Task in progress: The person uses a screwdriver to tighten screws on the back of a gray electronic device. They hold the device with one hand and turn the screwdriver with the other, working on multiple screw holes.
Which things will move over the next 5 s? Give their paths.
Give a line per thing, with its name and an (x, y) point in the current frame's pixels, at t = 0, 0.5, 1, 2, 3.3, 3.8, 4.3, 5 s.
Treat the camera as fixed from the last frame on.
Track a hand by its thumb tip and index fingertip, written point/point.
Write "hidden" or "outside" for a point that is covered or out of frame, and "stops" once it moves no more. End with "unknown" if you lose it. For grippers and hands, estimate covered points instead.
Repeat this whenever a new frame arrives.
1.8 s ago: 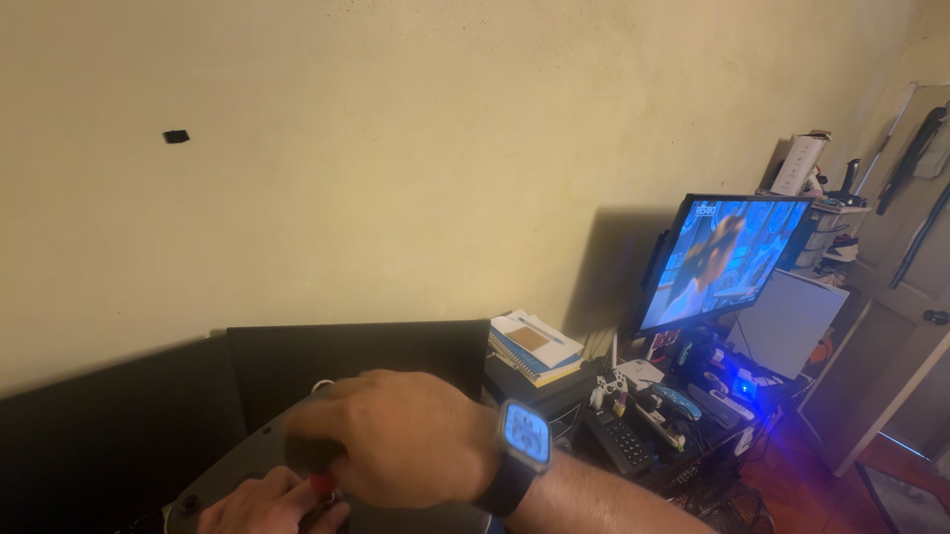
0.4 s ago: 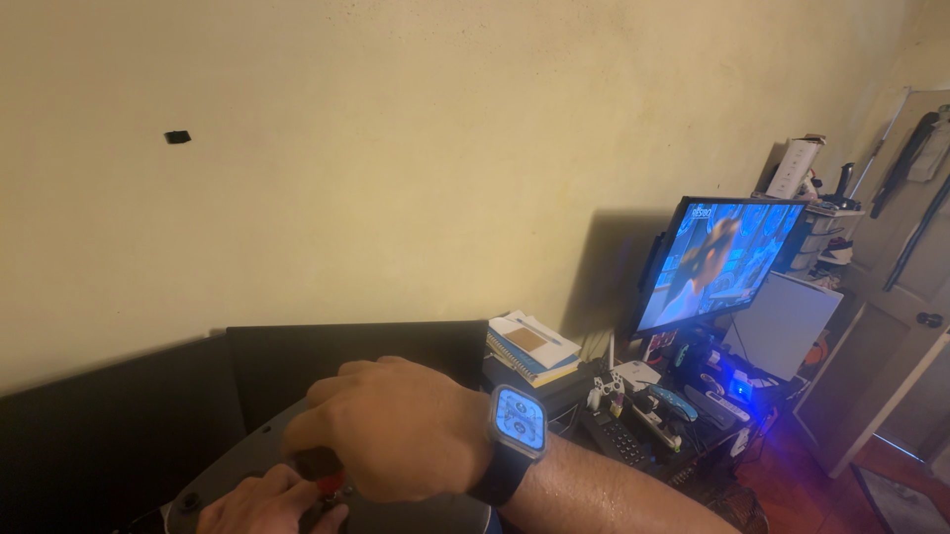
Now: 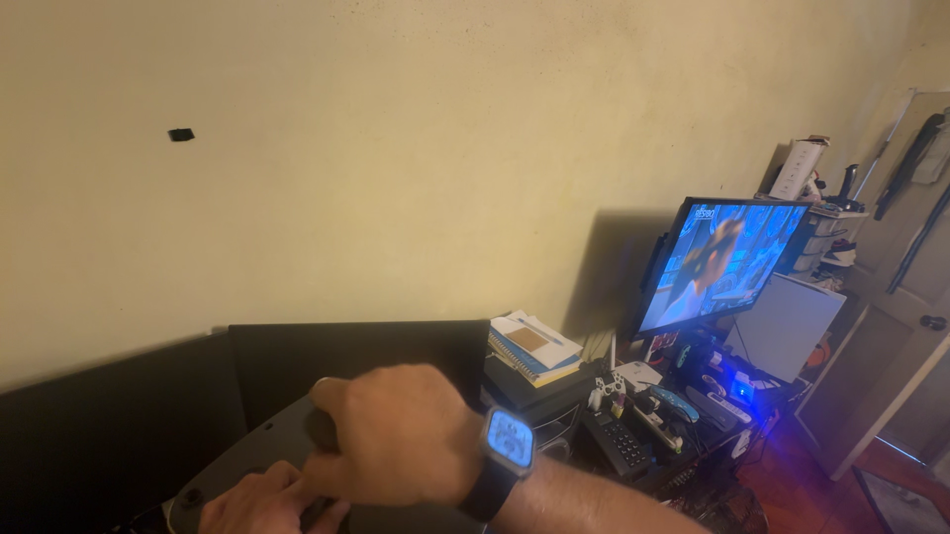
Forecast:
red and black screwdriver: (321, 442) (377, 410) (353, 430) (360, 431) stops
left hand: (340, 510)/(326, 491) (337, 532)/(329, 509) outside/(327, 525) outside/(322, 529) outside outside outside/(323, 530) outside/(322, 528)
right hand: (313, 461)/(347, 427) (378, 401)/(375, 364) (360, 429)/(340, 379) (354, 431)/(374, 406) (374, 441)/(383, 412) (390, 427)/(359, 428) (361, 444)/(395, 417) (352, 443)/(394, 416)

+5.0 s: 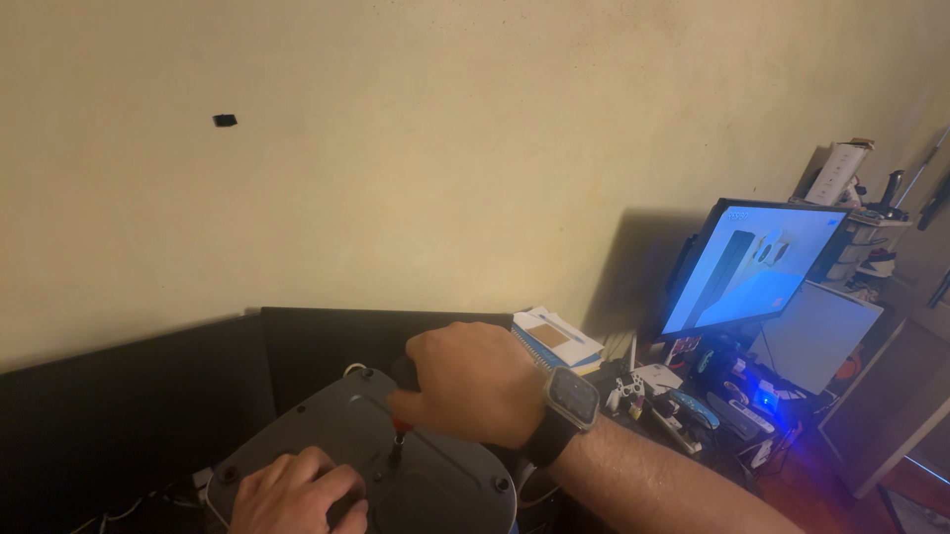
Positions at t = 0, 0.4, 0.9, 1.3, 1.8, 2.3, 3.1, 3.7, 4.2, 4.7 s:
right hand: (394, 415)/(432, 393) (439, 390)/(391, 392) (399, 416)/(417, 378) (428, 396)/(389, 399) (401, 409)/(409, 368) (407, 406)/(405, 383) (420, 406)/(401, 387) (397, 422)/(396, 384) (390, 442)/(359, 433) (389, 446)/(367, 427)

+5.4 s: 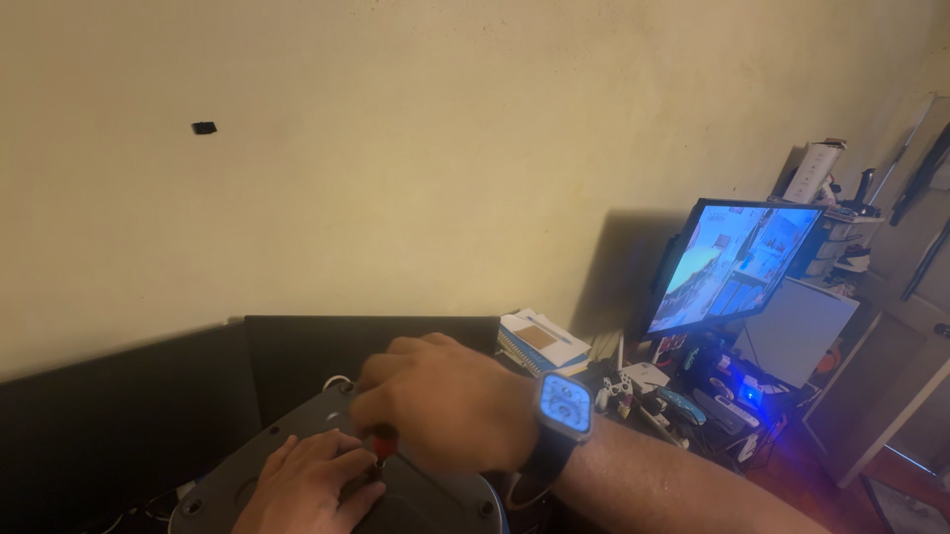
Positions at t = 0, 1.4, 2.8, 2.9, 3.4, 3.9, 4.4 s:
red and black screwdriver: (383, 442) (376, 430) (389, 406) (392, 406) (376, 441) (398, 409) (378, 440)
left hand: (371, 495)/(372, 460) (373, 480)/(376, 442) (367, 487)/(365, 455) (366, 485)/(366, 451) (373, 484)/(380, 439) (372, 487)/(369, 460) (375, 483)/(377, 448)
right hand: (400, 441)/(379, 438) (379, 372)/(381, 364) (372, 406)/(400, 374) (373, 412)/(392, 354) (392, 434)/(364, 433) (384, 416)/(416, 406) (396, 440)/(369, 435)

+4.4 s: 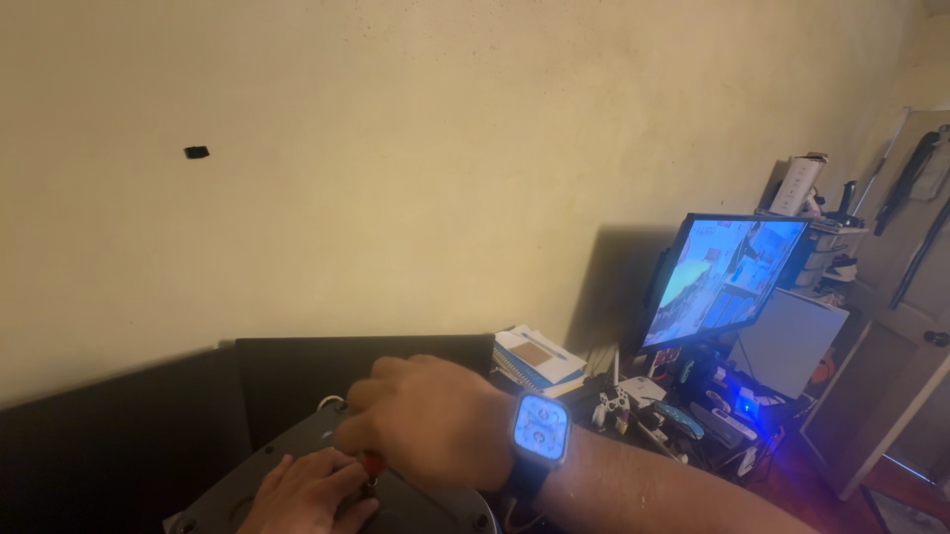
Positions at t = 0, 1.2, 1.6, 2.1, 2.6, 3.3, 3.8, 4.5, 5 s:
red and black screwdriver: (373, 461) (370, 451) (365, 447) (368, 451) (370, 452) (363, 442) (365, 463) (369, 450) (368, 449)
right hand: (391, 461)/(363, 457) (387, 457)/(390, 428) (373, 453)/(388, 418) (384, 453)/(381, 432) (374, 453)/(375, 425) (350, 459)/(382, 419) (379, 456)/(353, 456) (381, 453)/(365, 422) (377, 455)/(381, 419)

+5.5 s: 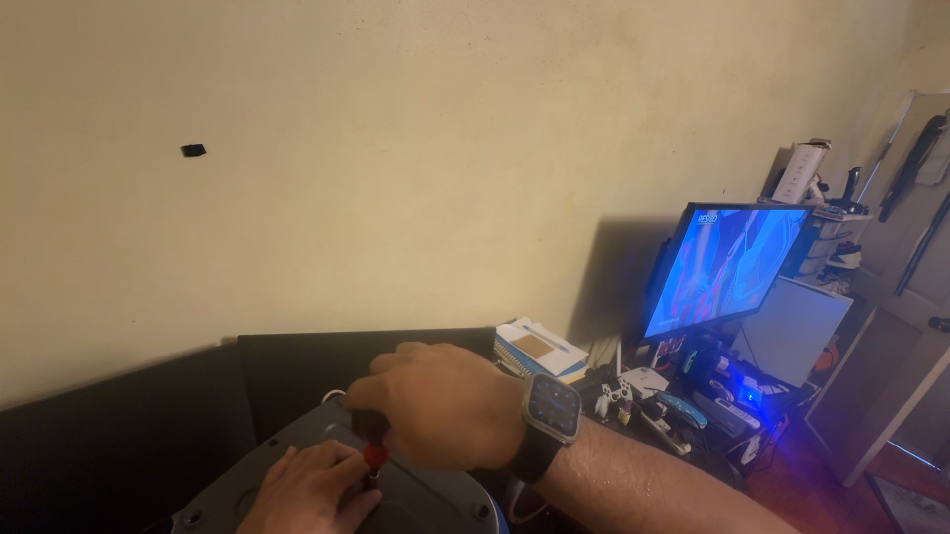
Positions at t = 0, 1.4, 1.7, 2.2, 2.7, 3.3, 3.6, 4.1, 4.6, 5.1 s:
right hand: (384, 445)/(370, 430) (375, 453)/(392, 418) (380, 450)/(395, 412) (393, 444)/(387, 422) (384, 449)/(381, 417) (370, 447)/(393, 410) (392, 442)/(377, 440) (362, 462)/(373, 415) (383, 455)/(390, 425) (389, 440)/(369, 430)

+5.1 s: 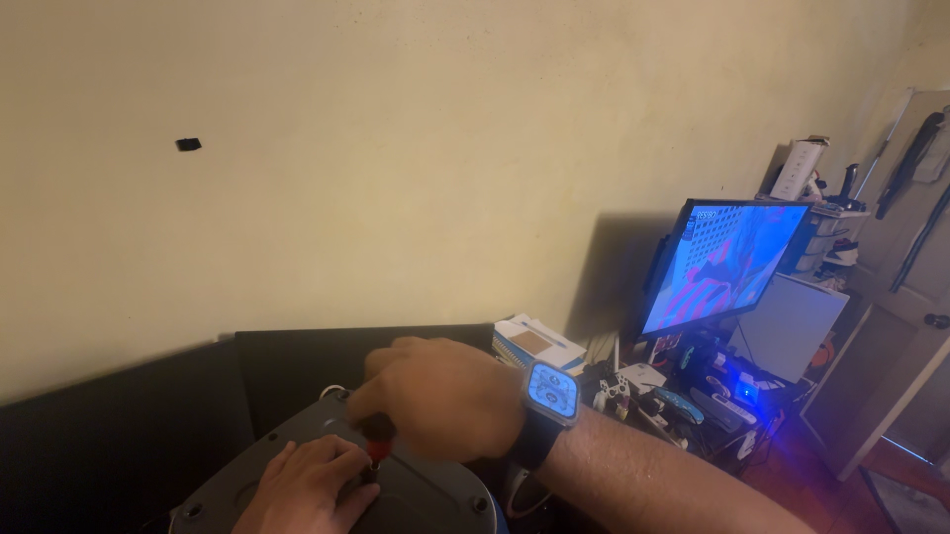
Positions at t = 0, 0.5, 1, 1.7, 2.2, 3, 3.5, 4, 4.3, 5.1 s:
right hand: (390, 440)/(369, 430) (381, 446)/(411, 411) (380, 447)/(396, 411) (386, 443)/(385, 423) (389, 438)/(368, 429) (388, 441)/(391, 414) (390, 448)/(413, 418) (406, 439)/(383, 446) (393, 451)/(381, 433) (402, 439)/(365, 441)

